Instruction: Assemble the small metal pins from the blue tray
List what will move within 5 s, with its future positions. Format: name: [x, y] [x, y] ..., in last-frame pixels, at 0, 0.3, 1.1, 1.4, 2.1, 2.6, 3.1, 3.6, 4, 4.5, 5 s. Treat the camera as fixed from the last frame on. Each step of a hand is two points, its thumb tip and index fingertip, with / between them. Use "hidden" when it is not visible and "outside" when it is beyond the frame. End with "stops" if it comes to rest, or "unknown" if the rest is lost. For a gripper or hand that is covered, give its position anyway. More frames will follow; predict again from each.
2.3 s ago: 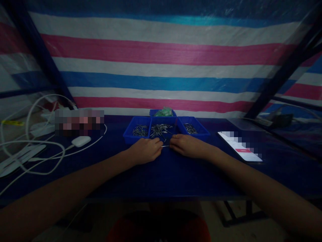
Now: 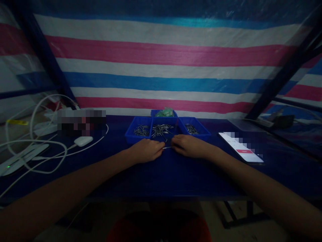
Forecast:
left hand: [162, 150]/[160, 150] [162, 150]/[160, 150] [162, 150]/[160, 150] [162, 150]/[160, 150] [162, 150]/[160, 150] [162, 150]/[160, 150] [166, 148]/[167, 146] [165, 149]/[162, 148] [164, 149]/[160, 150] [162, 149]/[160, 148] [162, 146]/[160, 146]

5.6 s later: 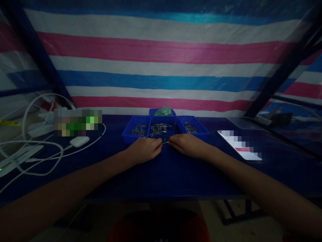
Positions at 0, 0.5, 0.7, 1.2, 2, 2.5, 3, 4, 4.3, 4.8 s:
right hand: [170, 144]/[172, 146] [170, 146]/[173, 147] [172, 147]/[173, 148] [171, 147]/[171, 148] [171, 144]/[172, 145] [171, 144]/[171, 145] [171, 143]/[170, 143] [181, 131]/[178, 131] [166, 151]/[160, 145] [169, 148]/[165, 147]

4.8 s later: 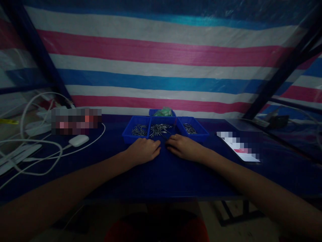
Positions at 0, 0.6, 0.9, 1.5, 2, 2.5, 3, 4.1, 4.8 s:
right hand: [169, 148]/[165, 147] [171, 150]/[164, 148] [171, 149]/[168, 148] [171, 148]/[171, 148] [171, 147]/[170, 148] [169, 149]/[170, 150] [169, 152]/[170, 151] [172, 147]/[173, 147] [173, 147]/[172, 147]

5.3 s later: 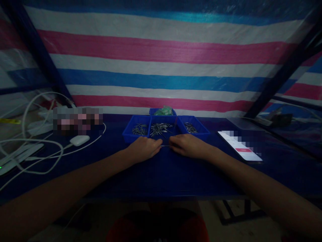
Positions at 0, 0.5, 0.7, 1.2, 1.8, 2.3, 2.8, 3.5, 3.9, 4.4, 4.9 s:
left hand: [160, 147]/[157, 146] [161, 146]/[157, 147] [160, 146]/[157, 147] [160, 147]/[158, 147] [160, 148]/[158, 147] [161, 145]/[157, 145] [161, 149]/[157, 149] [163, 154]/[161, 153] [161, 160]/[152, 161] [162, 162]/[151, 163] [161, 162]/[158, 162]
right hand: [173, 148]/[172, 148] [172, 144]/[173, 147] [172, 145]/[173, 147] [174, 148]/[173, 147] [174, 146]/[173, 146] [171, 145]/[171, 145] [190, 120]/[193, 122] [168, 148]/[164, 143] [171, 148]/[166, 145] [171, 147]/[172, 147] [171, 147]/[168, 145]

